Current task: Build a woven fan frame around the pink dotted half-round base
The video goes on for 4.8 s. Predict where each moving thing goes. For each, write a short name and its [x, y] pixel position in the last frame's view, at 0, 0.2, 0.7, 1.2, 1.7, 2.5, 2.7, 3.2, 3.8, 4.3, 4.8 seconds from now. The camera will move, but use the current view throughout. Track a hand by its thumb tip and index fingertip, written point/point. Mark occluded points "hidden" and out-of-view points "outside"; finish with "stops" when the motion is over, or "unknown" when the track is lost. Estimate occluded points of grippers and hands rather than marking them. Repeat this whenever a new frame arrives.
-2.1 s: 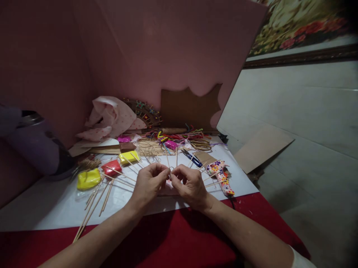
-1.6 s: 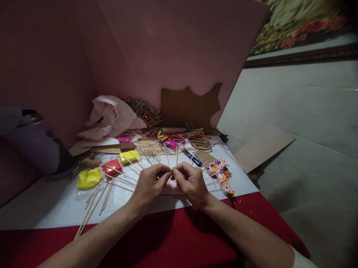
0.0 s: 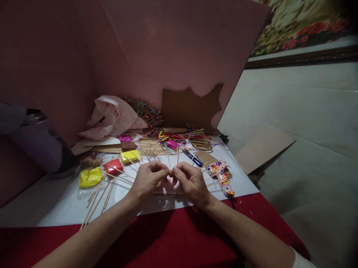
pink dotted half-round base with sticks: [170, 185] [170, 185] [170, 185] [170, 185] [170, 185] [170, 185] [170, 185] [170, 185] [170, 185] [172, 184] [116, 175]
thin jute twine: [171, 173] [172, 171] [172, 172] [171, 170] [171, 174] [172, 172] [174, 172] [192, 154] [179, 172] [180, 170] [194, 148]
left hand: [172, 171]/[168, 173] [175, 170]/[171, 174] [175, 171]/[168, 174] [174, 168]/[170, 170] [168, 162]/[165, 165] [175, 173]/[170, 167] [175, 171]/[170, 169] [171, 174]/[174, 173] [137, 193]/[128, 187] [156, 178]/[150, 175] [111, 141]/[114, 137]
right hand: [174, 169]/[173, 176] [174, 167]/[174, 171] [172, 169]/[174, 173] [172, 168]/[174, 173] [175, 166]/[173, 173] [177, 161]/[176, 168] [179, 161]/[176, 169] [198, 145]/[200, 147] [184, 157]/[186, 159] [185, 154]/[187, 156] [203, 140]/[206, 144]

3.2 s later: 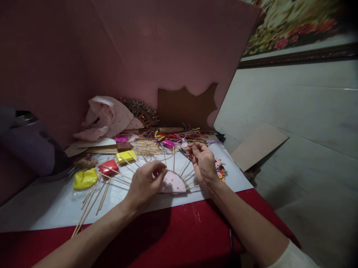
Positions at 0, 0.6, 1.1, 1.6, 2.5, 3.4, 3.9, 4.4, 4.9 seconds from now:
pink dotted half-round base with sticks: [167, 183] [167, 183] [166, 182] [109, 174] [133, 139] [123, 138] [123, 138] [124, 140] [132, 143]
thin jute twine: [187, 153] [174, 170] [175, 169] [190, 146] [181, 154] [189, 146] [189, 146] [187, 148] [175, 158]
left hand: [166, 173]/[169, 172] [132, 193]/[124, 188] [151, 177]/[145, 175] [105, 142]/[107, 137] [124, 140]/[122, 135] [113, 143]/[109, 139] [113, 142]/[109, 138] [114, 143]/[111, 138] [120, 146]/[118, 141]
right hand: [193, 144]/[195, 145] [179, 155]/[181, 158] [180, 153]/[182, 155] [198, 139]/[201, 142] [184, 152]/[184, 153] [194, 146]/[194, 147] [194, 146]/[193, 147] [191, 148]/[191, 149] [180, 152]/[180, 155]

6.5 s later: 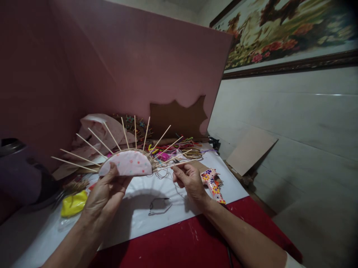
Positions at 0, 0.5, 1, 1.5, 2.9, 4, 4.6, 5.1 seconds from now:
pink dotted half-round base with sticks: [126, 164] [126, 163] [127, 164] [127, 164] [143, 177] stops
thin jute twine: [171, 170] [172, 173] [171, 173] [173, 171] [171, 181] [173, 177] stops
left hand: [116, 167]/[113, 161] [115, 166]/[113, 159] [116, 167]/[114, 161] [116, 166]/[113, 161] [171, 187]/[172, 184] [175, 175]/[174, 174] [175, 177]/[173, 174] [168, 175]/[166, 176]
right hand: [174, 166]/[174, 170] [175, 169]/[173, 168] [173, 169]/[172, 170] [176, 167]/[176, 167] [173, 175]/[174, 177] [174, 178]/[175, 184] [174, 179]/[176, 185] [176, 176]/[177, 181]

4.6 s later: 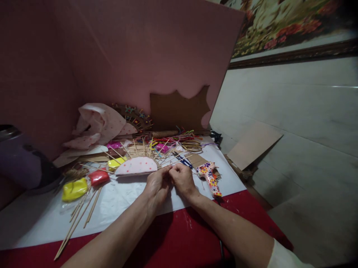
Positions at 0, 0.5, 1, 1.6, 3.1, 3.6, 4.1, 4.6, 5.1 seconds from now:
pink dotted half-round base with sticks: [136, 167] [136, 167] [136, 167] [126, 164] [119, 156] [121, 157] [122, 157] [119, 158] [118, 158]
left hand: [172, 169]/[170, 166] [165, 167]/[163, 167] [157, 167]/[158, 165] [131, 166]/[129, 163] [122, 163]/[119, 155] [124, 163]/[121, 159] [124, 164]/[120, 157] [124, 163]/[120, 157] [125, 165]/[119, 160]
right hand: [171, 170]/[173, 177] [173, 168]/[173, 172] [168, 163]/[169, 172] [174, 154]/[173, 163] [171, 160]/[172, 161] [171, 161]/[172, 161] [172, 161]/[174, 159] [173, 160]/[174, 163] [173, 160]/[174, 163]

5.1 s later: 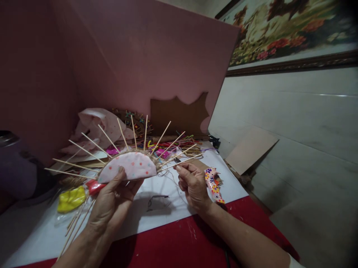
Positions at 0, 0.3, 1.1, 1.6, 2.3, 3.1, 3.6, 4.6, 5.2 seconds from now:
left hand: [127, 172]/[122, 167] [126, 171]/[121, 165] [126, 170]/[120, 167] [127, 170]/[122, 166] [125, 170]/[122, 167] [123, 169]/[120, 166] [119, 169]/[115, 164] [123, 169]/[117, 167] [125, 170]/[122, 167]
right hand: [177, 167]/[178, 169] [179, 164]/[179, 164] [176, 165]/[178, 168] [176, 165]/[177, 170] [174, 166]/[175, 170] [175, 167]/[174, 170] [174, 169]/[168, 171] [175, 170]/[173, 170] [176, 170]/[178, 171]

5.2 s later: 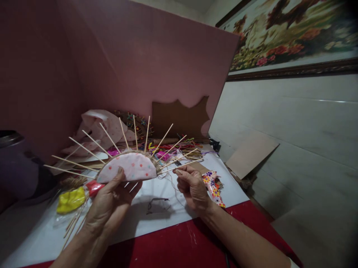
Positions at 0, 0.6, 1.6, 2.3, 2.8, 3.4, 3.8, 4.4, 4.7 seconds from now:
pink dotted half-round base with sticks: [127, 167] [125, 167] [129, 174] [121, 167] [118, 167] [104, 164] [105, 164] [113, 164] [116, 165]
thin jute twine: [172, 174] [171, 174] hidden [160, 189] [165, 184] [167, 180] stops
left hand: [126, 171]/[123, 168] [125, 170]/[119, 168] [129, 172]/[129, 168] [146, 179]/[147, 186] [142, 176]/[144, 178] [134, 173]/[137, 176] [134, 174]/[137, 174] [139, 176]/[140, 179] [141, 178]/[143, 181]

